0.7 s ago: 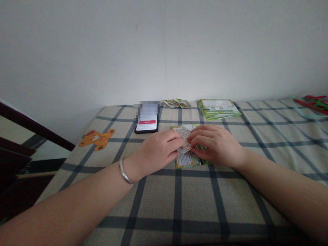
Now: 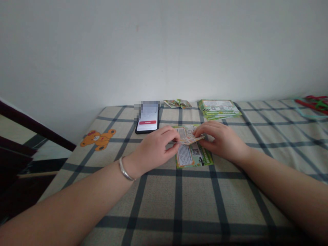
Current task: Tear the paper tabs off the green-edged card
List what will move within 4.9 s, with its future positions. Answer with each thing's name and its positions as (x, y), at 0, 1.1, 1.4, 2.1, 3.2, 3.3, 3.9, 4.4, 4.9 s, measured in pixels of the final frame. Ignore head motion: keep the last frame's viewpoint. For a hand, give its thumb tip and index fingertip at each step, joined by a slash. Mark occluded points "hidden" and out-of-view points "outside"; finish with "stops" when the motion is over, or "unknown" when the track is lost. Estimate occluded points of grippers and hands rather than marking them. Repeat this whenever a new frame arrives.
left hand: (177, 144)/(178, 143) (180, 152)/(188, 148) (180, 153)/(188, 148) (181, 153)/(188, 148) (179, 157)/(188, 155) stops
right hand: (200, 140)/(197, 138) (196, 138)/(190, 129) (204, 139)/(195, 141) (198, 147)/(194, 147) (193, 139)/(192, 141) (192, 139)/(191, 140) (190, 138)/(191, 141) (191, 139)/(191, 139) (194, 145)/(191, 145)

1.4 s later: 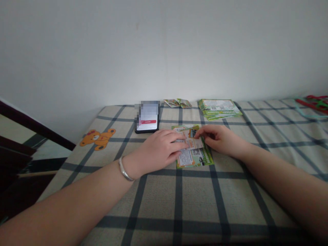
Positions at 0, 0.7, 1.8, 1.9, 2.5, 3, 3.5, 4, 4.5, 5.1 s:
left hand: (180, 152)/(188, 147) (181, 153)/(189, 147) (179, 157)/(189, 154) (178, 158)/(187, 151) (179, 158)/(190, 152) (180, 158)/(188, 152) stops
right hand: (205, 138)/(196, 140) (199, 146)/(195, 147) (193, 139)/(193, 141) (193, 139)/(192, 140) (191, 138)/(192, 141) (192, 139)/(191, 138) (194, 144)/(192, 145) (193, 145)/(190, 143) (193, 144)/(190, 143) (195, 149)/(192, 150)

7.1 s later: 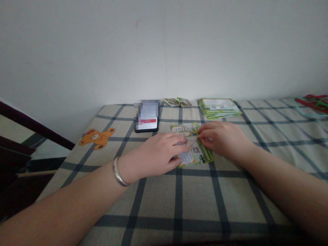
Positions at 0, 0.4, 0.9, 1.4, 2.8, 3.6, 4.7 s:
small folded printed paper piece: (191, 139) (190, 138) (184, 134) (185, 136) (186, 137) stops
left hand: (181, 160)/(188, 151) (183, 153)/(188, 150) (180, 141)/(179, 130) (180, 142)/(182, 130) (180, 139)/(183, 130) (179, 140)/(183, 133) (182, 144)/(180, 139)
right hand: (203, 139)/(202, 142) (196, 138)/(201, 138) (189, 138)/(191, 131) (189, 140)/(189, 131) (191, 136)/(192, 134) (191, 137)/(192, 136) (190, 139)/(192, 140)

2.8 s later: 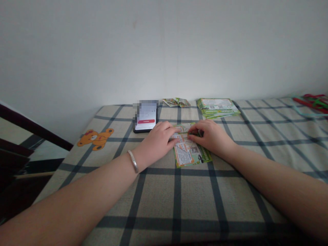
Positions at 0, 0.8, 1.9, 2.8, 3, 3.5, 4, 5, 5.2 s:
left hand: (178, 140)/(181, 131) (176, 140)/(180, 134) (180, 145)/(178, 139) (178, 141)/(180, 140) (178, 142)/(180, 140) (178, 142)/(180, 141) (181, 144)/(183, 142) (178, 146)/(183, 145) (178, 145)/(181, 144)
right hand: (189, 136)/(190, 135) (189, 137)/(190, 137) (187, 140)/(190, 140) (188, 139)/(188, 140) (187, 141)/(187, 141) (187, 142)/(188, 142) (191, 137)/(191, 133) (192, 143)/(187, 143) (189, 146)/(187, 145)

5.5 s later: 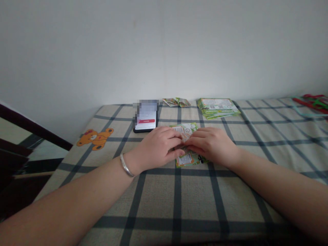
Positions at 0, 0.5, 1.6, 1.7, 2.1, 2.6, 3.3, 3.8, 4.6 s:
left hand: (185, 152)/(184, 146) (181, 149)/(183, 146) (183, 148)/(176, 147) (183, 148)/(176, 146) (182, 146)/(178, 145) (182, 144)/(179, 144) (180, 144)/(182, 140) (181, 146)/(182, 146) (179, 147)/(181, 146)
right hand: (188, 148)/(186, 145) (194, 147)/(192, 147) (187, 144)/(191, 146) (188, 144)/(190, 147) (188, 142)/(191, 146) (187, 142)/(191, 146) (188, 140)/(190, 141) (187, 139)/(190, 139) (190, 146)/(188, 147)

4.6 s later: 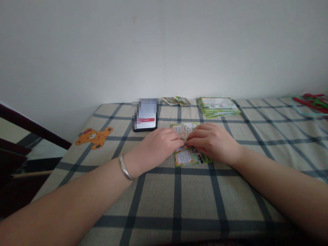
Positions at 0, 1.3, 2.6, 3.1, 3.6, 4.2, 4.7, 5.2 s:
small folded printed paper piece: (184, 138) (187, 138) (189, 137) (188, 137) (186, 138) (186, 138) (187, 138) (188, 131)
left hand: (180, 146)/(182, 145) (178, 146)/(180, 148) (173, 145)/(177, 150) (177, 146)/(178, 146) (179, 148)/(185, 132) (180, 147)/(184, 131) (179, 147)/(188, 133) (179, 140)/(188, 124)

